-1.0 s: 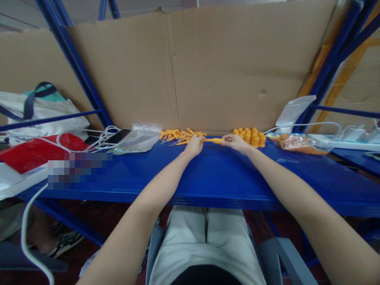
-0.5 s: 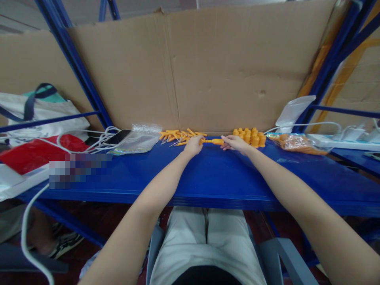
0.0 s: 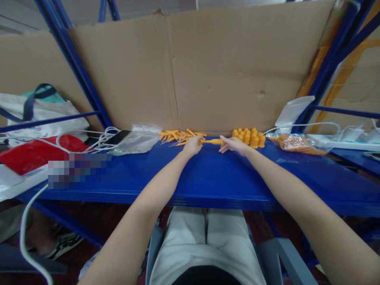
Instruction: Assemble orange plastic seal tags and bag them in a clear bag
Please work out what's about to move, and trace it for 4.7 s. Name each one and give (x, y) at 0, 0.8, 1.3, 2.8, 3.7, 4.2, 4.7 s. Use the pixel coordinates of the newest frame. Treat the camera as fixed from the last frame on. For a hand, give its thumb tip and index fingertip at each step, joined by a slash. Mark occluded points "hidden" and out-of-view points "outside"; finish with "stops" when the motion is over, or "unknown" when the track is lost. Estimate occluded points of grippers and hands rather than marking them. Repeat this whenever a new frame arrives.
right hand: (218, 134)/(219, 147) (219, 140)/(217, 143) (219, 136)/(219, 145) (218, 140)/(217, 141) (218, 134)/(219, 146) (217, 135)/(218, 142) (220, 146)/(212, 137)

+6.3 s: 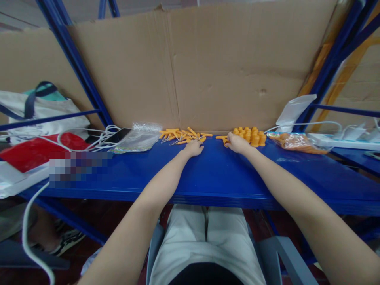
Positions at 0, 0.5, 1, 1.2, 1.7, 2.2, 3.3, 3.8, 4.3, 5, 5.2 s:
orange T-handle with metal spiral: hidden hidden hidden hidden hidden (194, 132) (193, 130) (198, 135) (197, 140) (200, 144) (203, 145)
orange bell-shaped plastic sleeve: hidden hidden hidden hidden (240, 139) (239, 141) (237, 142) (236, 142) (236, 142) (234, 143) (233, 144)
left hand: (203, 146)/(202, 145) (203, 146)/(203, 144) (200, 145)/(199, 144) (199, 143)/(198, 145) (198, 146)/(201, 141) (203, 147)/(204, 144) (194, 129)/(197, 127) (202, 133)/(200, 133) (196, 138)/(195, 136) (198, 139)/(198, 137) (201, 141)/(201, 138)
right hand: (227, 144)/(227, 140) (224, 143)/(223, 143) (228, 140)/(225, 141) (230, 140)/(228, 141) (243, 137)/(240, 134) (242, 136)/(239, 135) (240, 137)/(237, 135) (238, 137)/(236, 136) (237, 138)/(235, 136) (233, 140)/(232, 136) (231, 142)/(231, 140)

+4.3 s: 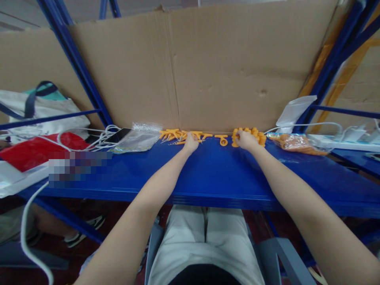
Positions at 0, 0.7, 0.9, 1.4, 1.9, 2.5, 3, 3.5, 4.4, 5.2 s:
orange T-handle with metal spiral: (197, 140) (200, 144) (202, 145) (199, 144) (205, 142) stops
orange bell-shaped plastic sleeve: (236, 142) (234, 144) (233, 144) (231, 143) (227, 140) (219, 142) stops
left hand: (195, 138)/(195, 136) (198, 139)/(197, 137) (200, 141)/(201, 138) (195, 146)/(195, 146) (203, 144)/(203, 141) stops
right hand: (237, 138)/(235, 136) (233, 140)/(232, 136) (231, 143)/(231, 140) (230, 146)/(230, 144) (229, 143)/(223, 139) (220, 144)/(214, 140) (219, 145)/(216, 137) (220, 137)/(223, 141) (218, 141)/(219, 141) (219, 141)/(218, 142)

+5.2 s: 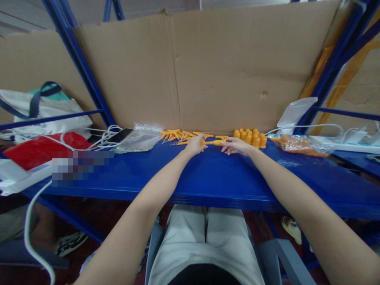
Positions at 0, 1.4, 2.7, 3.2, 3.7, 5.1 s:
orange T-handle with metal spiral: (208, 142) (207, 141) (222, 136) stops
orange bell-shaped plastic sleeve: (220, 142) (217, 141) hidden hidden hidden (229, 142)
orange T-handle with metal spiral: hidden (204, 136) (204, 136) (205, 137) (208, 142) (209, 149)
left hand: (205, 147)/(204, 141) (204, 146)/(204, 140) (202, 144)/(201, 140) (207, 145)/(206, 146) (212, 147)/(209, 152) (207, 150)/(210, 150)

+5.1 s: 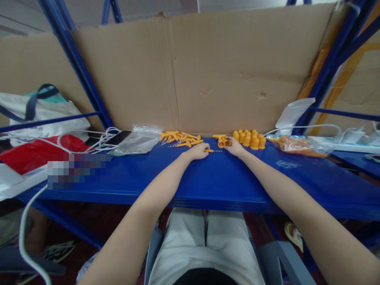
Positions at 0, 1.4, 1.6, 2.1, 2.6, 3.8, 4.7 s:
orange bell-shaped plastic sleeve: hidden hidden (242, 138) (243, 140) (239, 145) (227, 144) (222, 144)
left hand: (206, 151)/(209, 152) (205, 152)/(209, 152) (205, 152)/(209, 152) (203, 150)/(205, 148) (202, 152)/(201, 153) (202, 150)/(202, 147) (206, 148)/(206, 144)
right hand: (223, 145)/(222, 138) (229, 142)/(226, 136) (237, 137)/(233, 130) (241, 142)/(239, 135) (236, 144)/(237, 140) (231, 146)/(226, 142) (225, 147)/(219, 140)

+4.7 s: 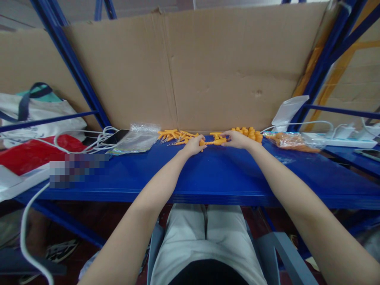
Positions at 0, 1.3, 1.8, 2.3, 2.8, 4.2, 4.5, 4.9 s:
left hand: (205, 146)/(205, 141) (202, 145)/(203, 141) (203, 145)/(203, 141) (203, 145)/(203, 141) (203, 145)/(202, 140) (192, 144)/(193, 139) (198, 145)/(199, 140) (198, 143)/(199, 141)
right hand: (223, 144)/(217, 138) (216, 139)/(222, 145) (218, 132)/(222, 146) (219, 131)/(220, 146) (222, 129)/(219, 145) (214, 136)/(212, 133) (212, 139)/(210, 135) (214, 141)/(214, 138)

